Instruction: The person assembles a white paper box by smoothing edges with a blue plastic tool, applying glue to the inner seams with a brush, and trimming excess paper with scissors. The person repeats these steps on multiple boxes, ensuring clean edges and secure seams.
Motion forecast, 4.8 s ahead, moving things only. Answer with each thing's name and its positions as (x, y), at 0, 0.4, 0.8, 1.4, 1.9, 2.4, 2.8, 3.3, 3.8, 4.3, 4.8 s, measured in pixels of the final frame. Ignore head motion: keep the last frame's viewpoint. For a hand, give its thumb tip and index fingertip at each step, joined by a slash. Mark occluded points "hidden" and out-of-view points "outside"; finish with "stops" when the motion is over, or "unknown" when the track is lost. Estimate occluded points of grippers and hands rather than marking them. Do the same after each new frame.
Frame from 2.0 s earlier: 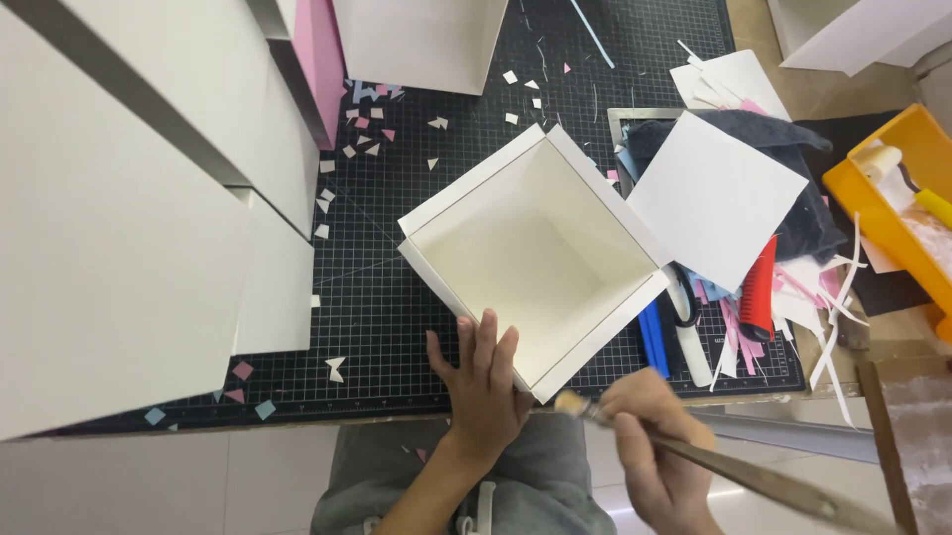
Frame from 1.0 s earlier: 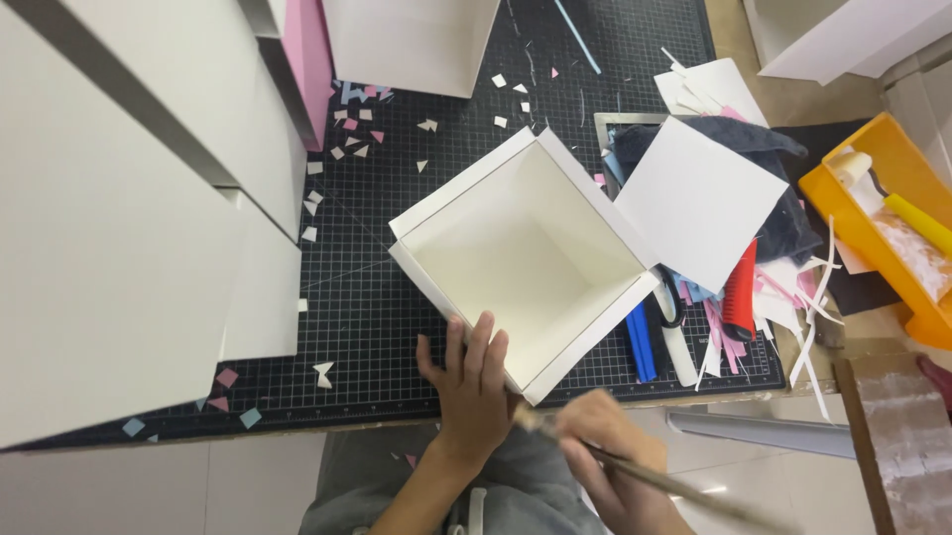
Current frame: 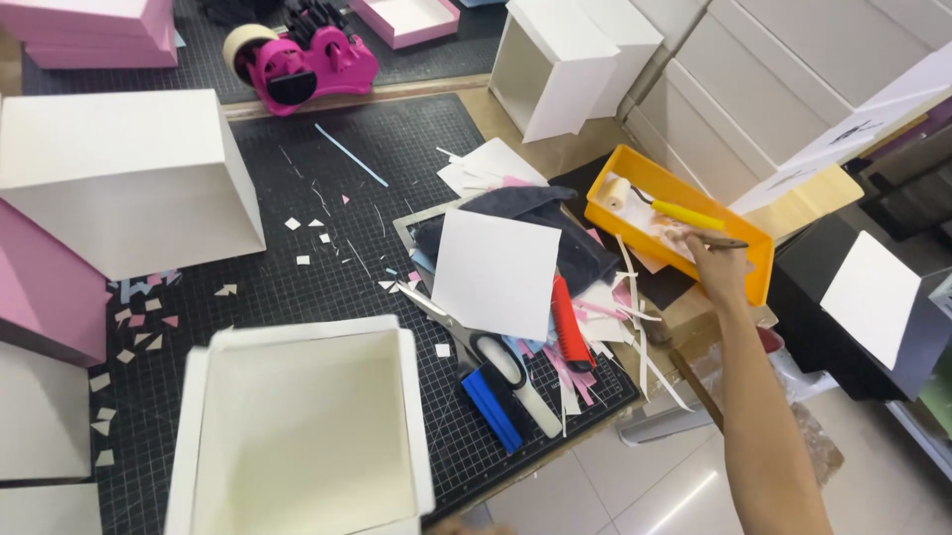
white paper box with edge flaps: hidden hidden (315, 427) (338, 422) (334, 423) (332, 422) (343, 413) (342, 421) (340, 417) (326, 426) (313, 411)
long-handled glue brush: (711, 241) (727, 232) (594, 394) outside (547, 457) (567, 420) outside outside outside (552, 413) (702, 328)
right hand: (688, 239)/(684, 233) (703, 233)/(697, 236) (566, 384)/(547, 398) (451, 519)/(448, 530) (493, 425)/(480, 430) (516, 396)/(508, 399) outside outside (474, 509)/(459, 519) (496, 397)/(487, 406) (657, 291)/(647, 307)

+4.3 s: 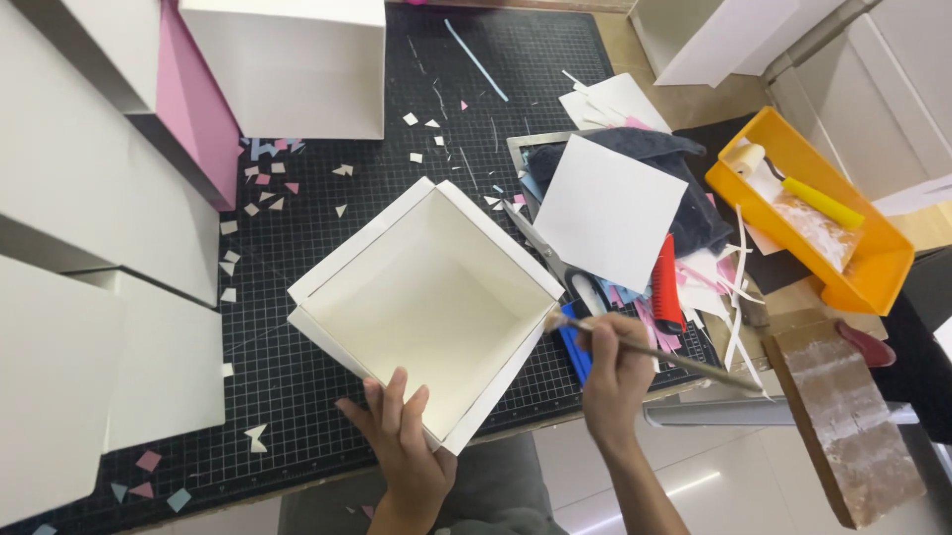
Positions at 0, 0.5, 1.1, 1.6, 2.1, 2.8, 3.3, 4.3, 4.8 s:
white paper box with edge flaps: (427, 312) (417, 295) (428, 281) (417, 278) (417, 278) (429, 280) (433, 277) (432, 282) (439, 282)
long-handled glue brush: (654, 354) (831, 310) hidden hidden hidden hidden hidden hidden hidden
white bone folder: (591, 297) (591, 297) (591, 297) (610, 344) (578, 340) (621, 294) (632, 315) stops
left hand: (445, 440)/(422, 391) (416, 410)/(389, 369) (488, 353)/(541, 257) (517, 337)/(539, 241) (534, 331)/(538, 239) (508, 371)/(544, 273) (507, 373)/(547, 280) (395, 383)/(416, 408) (387, 392)/(401, 404)
right hand: (596, 325)/(585, 332) (789, 262)/(769, 277) (619, 319)/(620, 293) (600, 363)/(612, 332) (611, 408)/(603, 355) (634, 334)/(631, 313) (539, 371)/(516, 352) (516, 340)/(483, 342) (475, 367)/(452, 386)

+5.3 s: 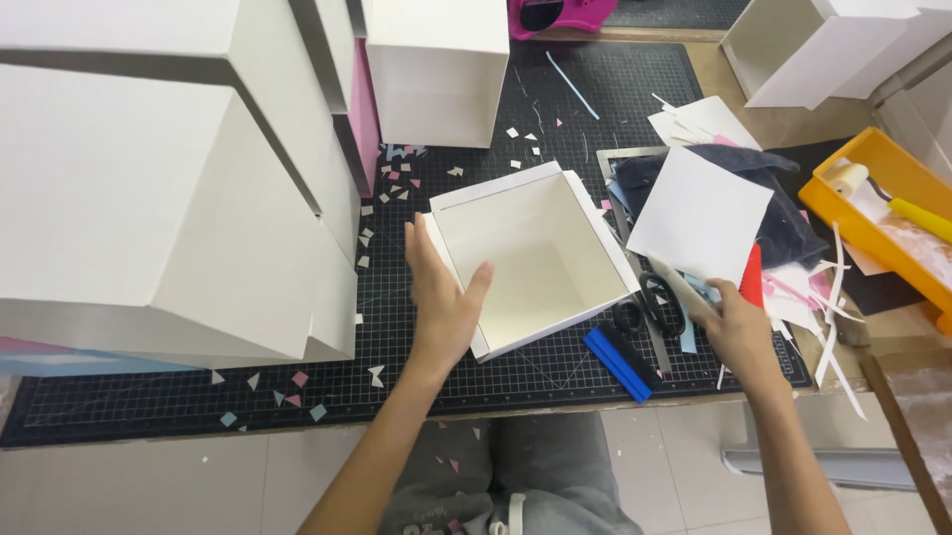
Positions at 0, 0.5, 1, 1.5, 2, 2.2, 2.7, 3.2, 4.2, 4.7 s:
white paper box with edge flaps: (528, 260) (522, 252) (522, 245) (495, 231) (496, 231) (492, 231) (494, 228) (491, 226) (491, 222) (493, 210)
white bone folder: (696, 305) (535, 324) (663, 278) (591, 328) (534, 382) (582, 325) (583, 324) (592, 302) (584, 288) (579, 318)
left hand: (487, 273)/(417, 215) (468, 302)/(402, 235) (465, 305)/(405, 221) (492, 312)/(379, 247) (495, 327)/(385, 230) (493, 330)/(385, 234) (494, 328)/(388, 235) (498, 323)/(384, 231) (498, 314)/(387, 226) (490, 303)/(383, 208)
right hand: (695, 311)/(708, 288) (540, 375)/(547, 322) (656, 310)/(676, 260) (571, 321)/(568, 295) (525, 353)/(512, 328) (559, 319)/(550, 294) (556, 321)/(552, 302) (582, 299)/(573, 285) (564, 281)/(557, 269) (538, 313)/(534, 303)

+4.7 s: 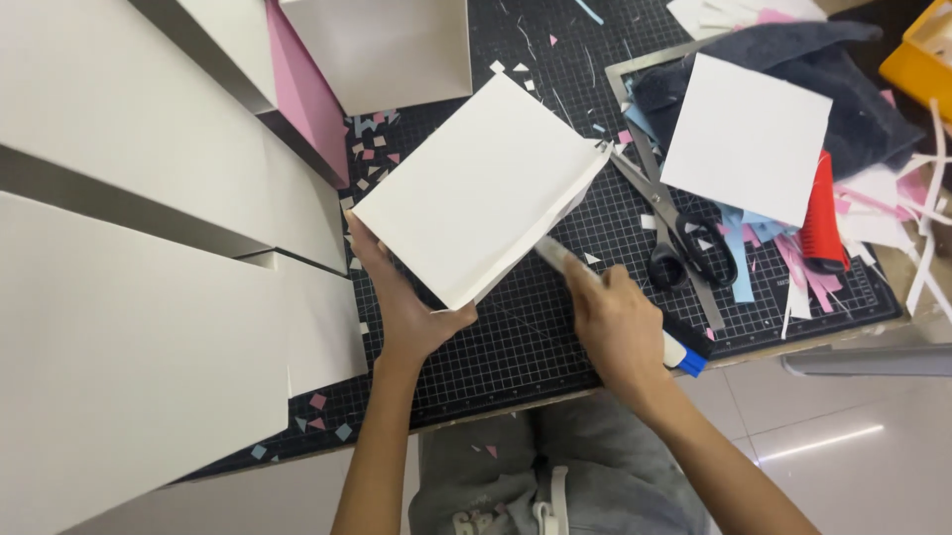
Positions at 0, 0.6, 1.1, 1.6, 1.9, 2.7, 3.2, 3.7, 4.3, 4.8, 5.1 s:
white paper box with edge flaps: (476, 190) (477, 189) (471, 197) (455, 196) (470, 189) (486, 187) (491, 187) (494, 192) (491, 195) (502, 202) (523, 210)
white bone folder: (602, 297) (587, 303) (568, 327) (581, 323) (591, 294) (581, 302) (603, 255) (560, 320) (611, 274) (607, 307) (578, 366)
left hand: (492, 303)/(342, 217) (493, 293)/(356, 228) (512, 278)/(407, 199) (496, 296)/(402, 239) (523, 283)/(399, 213) (507, 287)/(362, 230) (507, 303)/(367, 229) (509, 309)/(370, 231) (504, 306)/(376, 235) (499, 289)/(392, 245) (447, 265)/(413, 224)
right hand: (555, 294)/(549, 281) (536, 309)/(526, 298) (526, 336)/(511, 317) (524, 334)/(507, 306) (540, 292)/(526, 271) (553, 307)/(525, 291) (595, 270)/(573, 238) (550, 314)/(526, 287) (593, 292)/(559, 251) (588, 298)/(563, 268) (568, 357)/(534, 343)

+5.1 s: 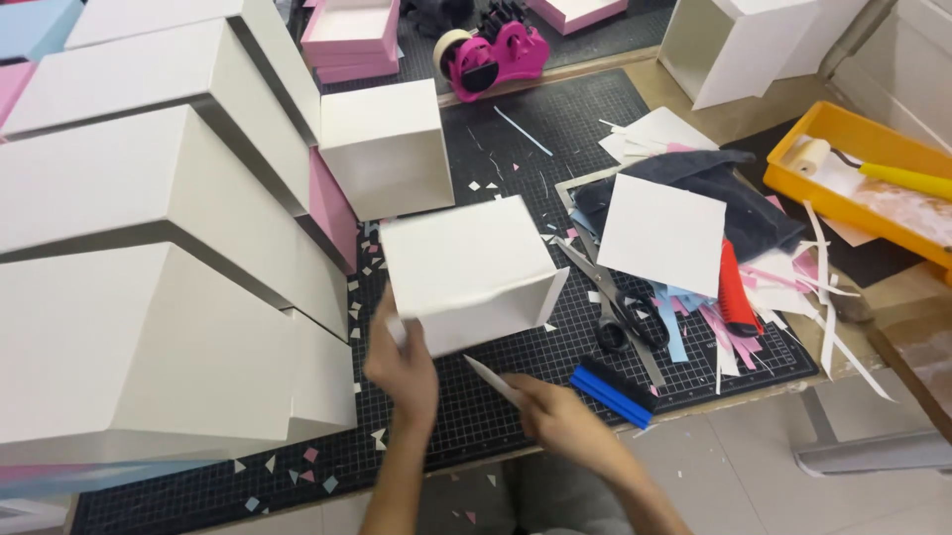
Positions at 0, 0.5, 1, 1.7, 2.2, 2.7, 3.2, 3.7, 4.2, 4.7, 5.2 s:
white paper box with edge flaps: (469, 275) (476, 307) stops
white bone folder: (513, 394) (555, 491) (607, 378) (525, 419) (621, 347) (621, 347) (621, 347) (621, 347) (621, 347) (650, 314) (479, 403)
left hand: (412, 313)/(390, 285) (546, 280)/(564, 276) (547, 352)/(581, 276) (537, 280)/(579, 274) (527, 369)/(568, 288) (538, 345)/(541, 340) (493, 368)/(497, 368) (477, 372)/(478, 372) (441, 381)/(450, 382) (490, 412)/(483, 400) (504, 403)/(489, 351)
right hand: (520, 403)/(494, 394) (574, 505)/(539, 489) (611, 406)/(611, 367) (544, 436)/(534, 404) (600, 339)/(577, 322) (543, 346)/(537, 349) (567, 335)/(540, 341) (495, 360)/(482, 365) (559, 342)/(537, 326) (679, 335)/(678, 337) (521, 428)/(510, 364)

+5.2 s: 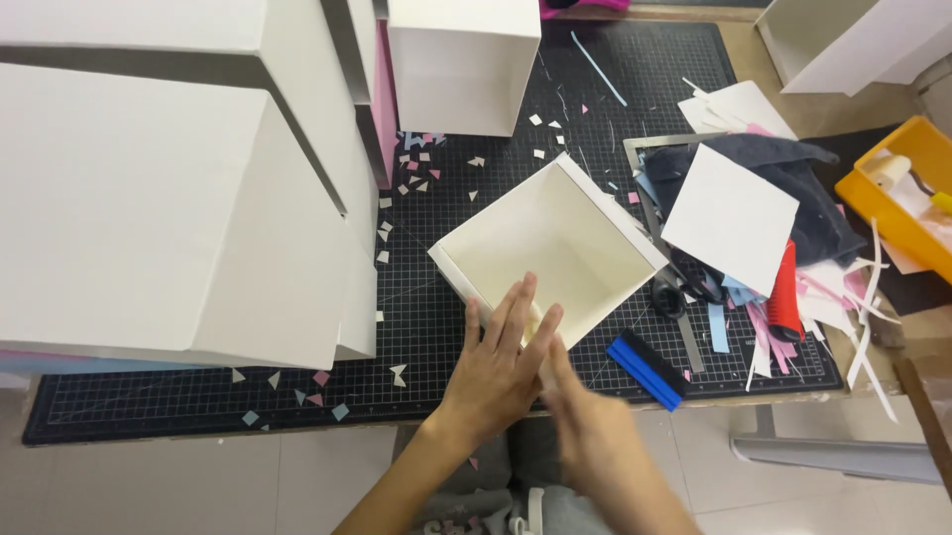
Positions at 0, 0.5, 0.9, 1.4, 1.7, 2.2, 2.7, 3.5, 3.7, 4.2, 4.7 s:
white paper box with edge flaps: (547, 256) (550, 258) (550, 267) (537, 182) (549, 203) (552, 193) (550, 199) (546, 193) (551, 188) stops
white bone folder: (547, 364) (641, 262) (700, 291) (647, 324) (624, 281) (580, 329) (633, 282) (587, 320) (589, 318) (580, 335) (580, 328)
left hand: (557, 365)/(559, 308) (561, 361)/(555, 301) (524, 211)/(513, 143) (531, 209)/(591, 109) (645, 207)/(600, 107) (635, 206)/(600, 94) (637, 214)/(596, 103) (609, 214)/(614, 93) (617, 213)/(612, 93) stops
right hand: (570, 394)/(565, 325) (658, 313)/(640, 252) (685, 323)/(699, 272) (638, 343)/(630, 310) (611, 295)/(605, 279) (580, 328)/(566, 294) (604, 298)/(599, 279) (581, 325)/(557, 282) (575, 320)/(560, 273) (552, 339)/(543, 308) (548, 336)/(535, 302)

